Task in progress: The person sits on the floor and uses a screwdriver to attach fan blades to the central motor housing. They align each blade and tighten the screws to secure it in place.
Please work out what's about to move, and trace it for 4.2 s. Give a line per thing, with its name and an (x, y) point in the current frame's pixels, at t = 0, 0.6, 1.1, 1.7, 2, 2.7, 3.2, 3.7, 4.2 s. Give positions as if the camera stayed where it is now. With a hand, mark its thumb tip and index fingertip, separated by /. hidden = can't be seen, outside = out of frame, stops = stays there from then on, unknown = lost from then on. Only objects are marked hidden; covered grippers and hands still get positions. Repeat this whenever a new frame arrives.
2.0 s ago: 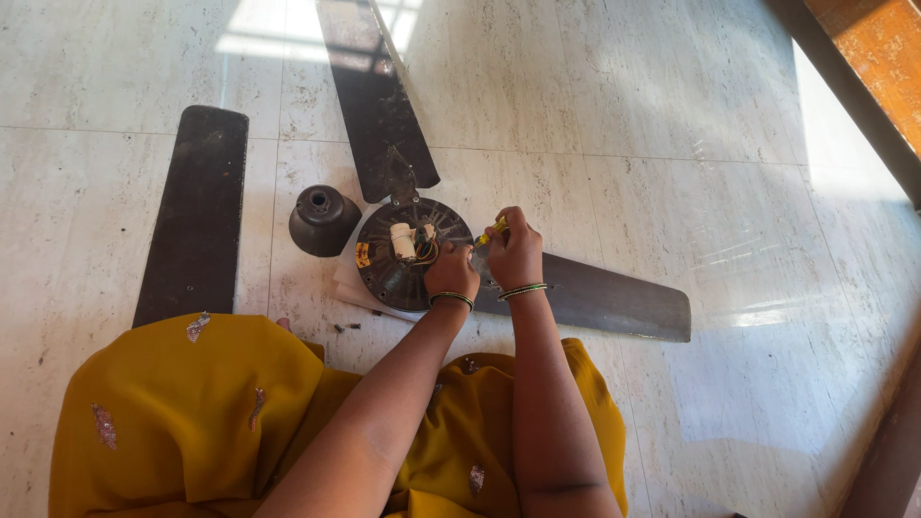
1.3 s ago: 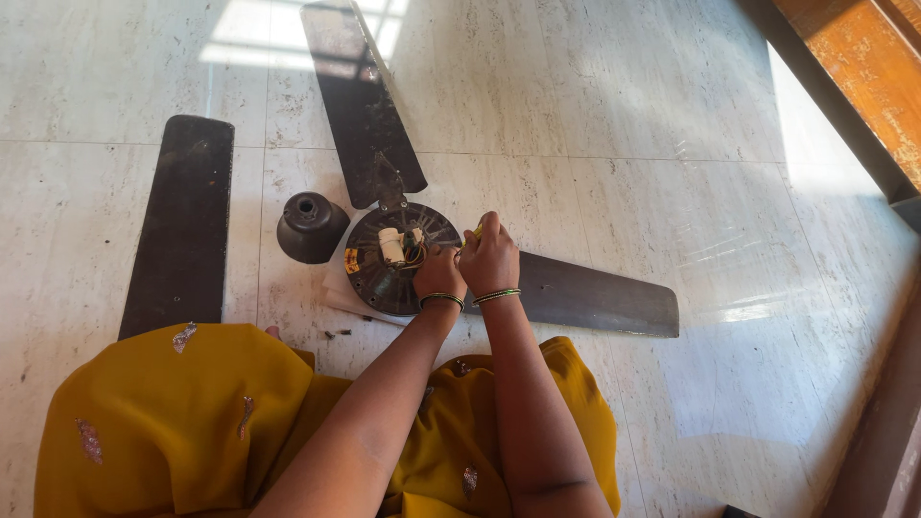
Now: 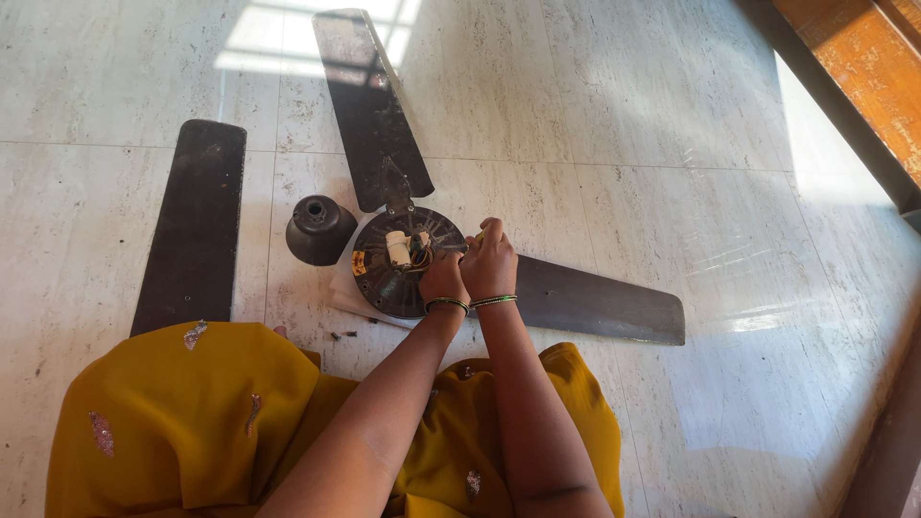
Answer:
right hand: (470, 240)/(484, 229) (488, 236)/(490, 216) (477, 234)/(484, 229) (478, 239)/(490, 226) (484, 244)/(484, 228) (476, 234)/(492, 228) (484, 232)/(493, 229) (479, 249)/(476, 236) (487, 244)/(490, 236)

